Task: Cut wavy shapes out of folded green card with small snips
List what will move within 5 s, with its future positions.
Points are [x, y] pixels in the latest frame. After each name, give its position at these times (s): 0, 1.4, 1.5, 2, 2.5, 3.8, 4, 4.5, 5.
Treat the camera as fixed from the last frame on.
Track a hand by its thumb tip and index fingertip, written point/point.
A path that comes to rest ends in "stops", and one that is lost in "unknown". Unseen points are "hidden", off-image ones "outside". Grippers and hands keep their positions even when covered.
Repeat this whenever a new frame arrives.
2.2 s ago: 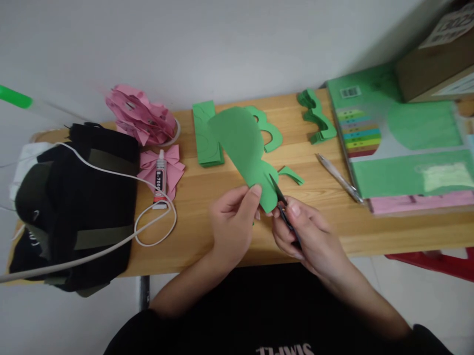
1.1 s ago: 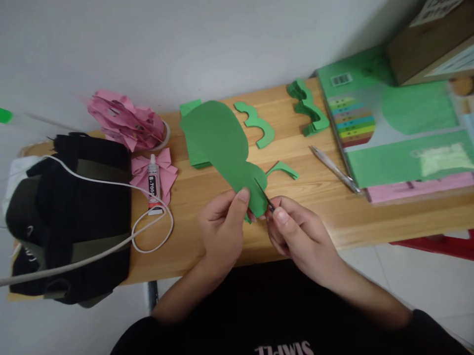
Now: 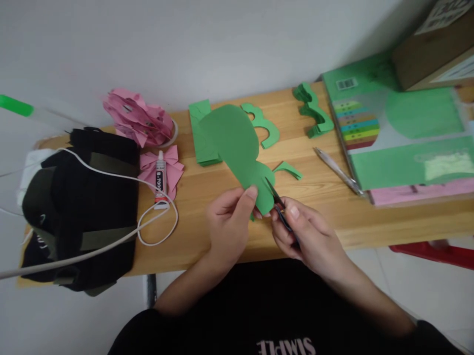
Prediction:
folded green card with rounded lobes: [238, 153] [280, 282] [279, 277] [227, 225] [223, 220] [222, 223] stops
small blue-handled snips: [281, 208] hidden [343, 305] [325, 195] hidden [319, 171] [309, 174] stops
thin curved green card offcut: [285, 168] [285, 168] [285, 168] [285, 168] [285, 168] [260, 173] [251, 183] [243, 192] [251, 189]
left hand: [252, 188]/[257, 214] [264, 248]/[265, 256] [261, 244]/[261, 253] [219, 208]/[220, 215] [216, 200]/[216, 200] [238, 206]/[246, 200] [234, 203]/[243, 199] [230, 206]/[236, 190] [238, 195]/[246, 193]
right hand: [285, 201]/[272, 223] [280, 262]/[311, 254] [282, 249]/[305, 242] [322, 195]/[329, 193] [288, 180]/[282, 174] [307, 170]/[306, 154] [265, 186]/[255, 171] [251, 183]/[253, 186] [254, 184]/[256, 189]

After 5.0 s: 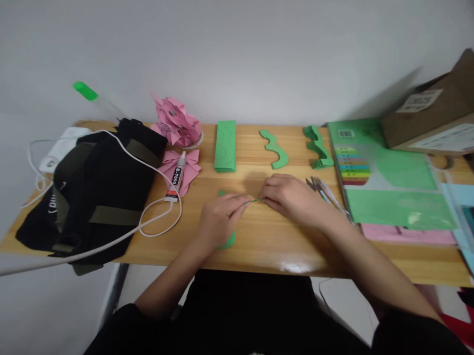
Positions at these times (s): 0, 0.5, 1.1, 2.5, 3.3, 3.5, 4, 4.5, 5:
thin curved green card offcut: [257, 200] [248, 177] [264, 203] [273, 201] [279, 202] [310, 211] [295, 189] [290, 197] [312, 207]
left hand: [247, 201]/[254, 201] [225, 182]/[231, 179] [225, 182]/[231, 182] stops
right hand: [261, 195]/[261, 201] [258, 172]/[250, 176] [270, 194]/[264, 199] [281, 204]/[269, 199] [284, 206]/[273, 204] [317, 214]/[302, 212] [310, 196]/[297, 187] [304, 202]/[289, 196] [325, 211]/[306, 209]

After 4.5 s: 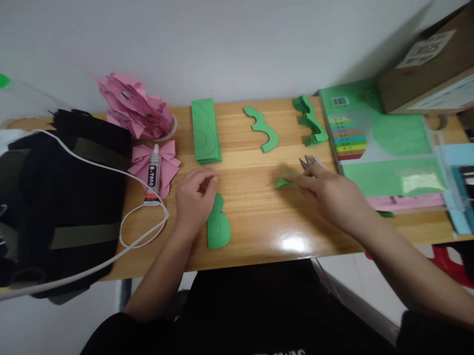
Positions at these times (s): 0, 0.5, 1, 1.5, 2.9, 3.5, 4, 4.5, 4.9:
thin curved green card offcut: [284, 182] [309, 190] [286, 169] [300, 181] [303, 191] [336, 210] [329, 208] [384, 250] [380, 244]
right hand: [300, 185]/[283, 180] [322, 192]/[302, 191] [301, 174]/[283, 172] [316, 180]/[295, 176] [321, 191]/[303, 189] [356, 210]/[332, 206] [345, 209]/[324, 206] [405, 246]/[385, 247] [391, 235]/[374, 238]

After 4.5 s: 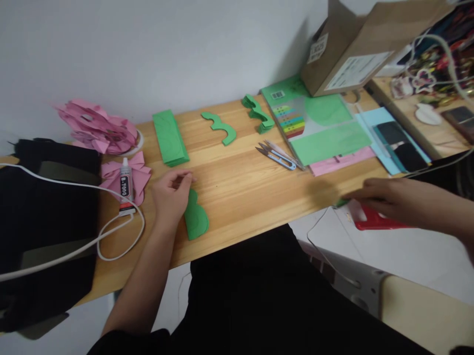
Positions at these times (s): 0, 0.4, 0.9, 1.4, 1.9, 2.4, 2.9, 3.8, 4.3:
thin curved green card offcut: [342, 202] [332, 195] [238, 175] [244, 165] [351, 154] [338, 141] [334, 134] [321, 139] hidden
green plastic-wrapped pack of coloured card: [315, 121] [315, 121] [315, 121] [315, 121] [317, 123] [343, 92] [357, 66] [365, 58] [323, 121]
left hand: [189, 174]/[192, 173] [190, 174]/[193, 175] [222, 152]/[228, 156] [230, 152]/[234, 156] [304, 170]/[304, 168] [341, 57]/[338, 72] [349, 12]/[348, 28] [355, 1]/[353, 21] [313, 159]/[319, 156]
right hand: [354, 192]/[343, 199] [337, 185]/[328, 191] [216, 166]/[225, 176] [247, 179]/[256, 184] [340, 168]/[343, 176] [345, 157]/[348, 164] [333, 125]/[352, 128] [316, 119]/[310, 117] [344, 157]/[334, 158]

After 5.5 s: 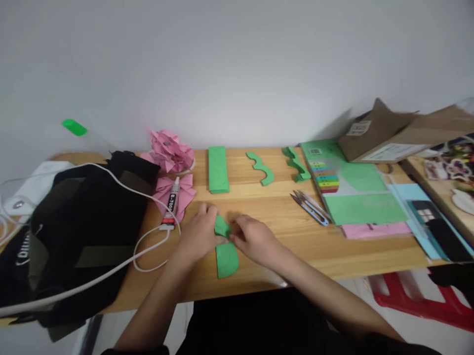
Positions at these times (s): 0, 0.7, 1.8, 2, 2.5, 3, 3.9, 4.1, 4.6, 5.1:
folded green card with rounded lobes: [225, 248] [231, 267] [261, 203] [262, 202] [263, 202] [266, 200] [267, 197] stops
left hand: [222, 239]/[217, 220] [223, 247]/[225, 235] [250, 205]/[254, 206] [251, 206]/[254, 207] [251, 206]/[253, 207] [250, 204]/[253, 203] [245, 204]/[243, 215] [246, 205]/[245, 216] [249, 207]/[246, 216] [250, 208]/[247, 215]
right hand: [233, 237]/[230, 228] [235, 275]/[232, 239] [267, 206]/[260, 203] [266, 205]/[261, 202] [267, 204]/[263, 205] [271, 204]/[268, 204] [274, 198]/[272, 194] [276, 192]/[271, 195] [276, 192]/[271, 197] [276, 192]/[272, 200]

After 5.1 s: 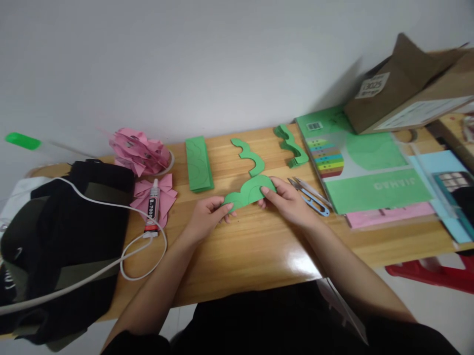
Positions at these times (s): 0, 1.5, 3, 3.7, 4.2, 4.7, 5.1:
folded green card with rounded lobes: [250, 192] [245, 197] [246, 206] [246, 208] [255, 204] [293, 188] [295, 191]
left hand: [235, 206]/[233, 214] [243, 210]/[236, 216] [247, 210]/[256, 226] [246, 215]/[252, 232] [248, 213]/[250, 231] [253, 215]/[246, 234] [257, 221]/[252, 242]
right hand: [260, 188]/[260, 195] [254, 199]/[258, 205] [256, 196]/[264, 209] [249, 207]/[261, 222] [251, 211]/[267, 228] [287, 194]/[303, 226] [292, 196]/[313, 224]

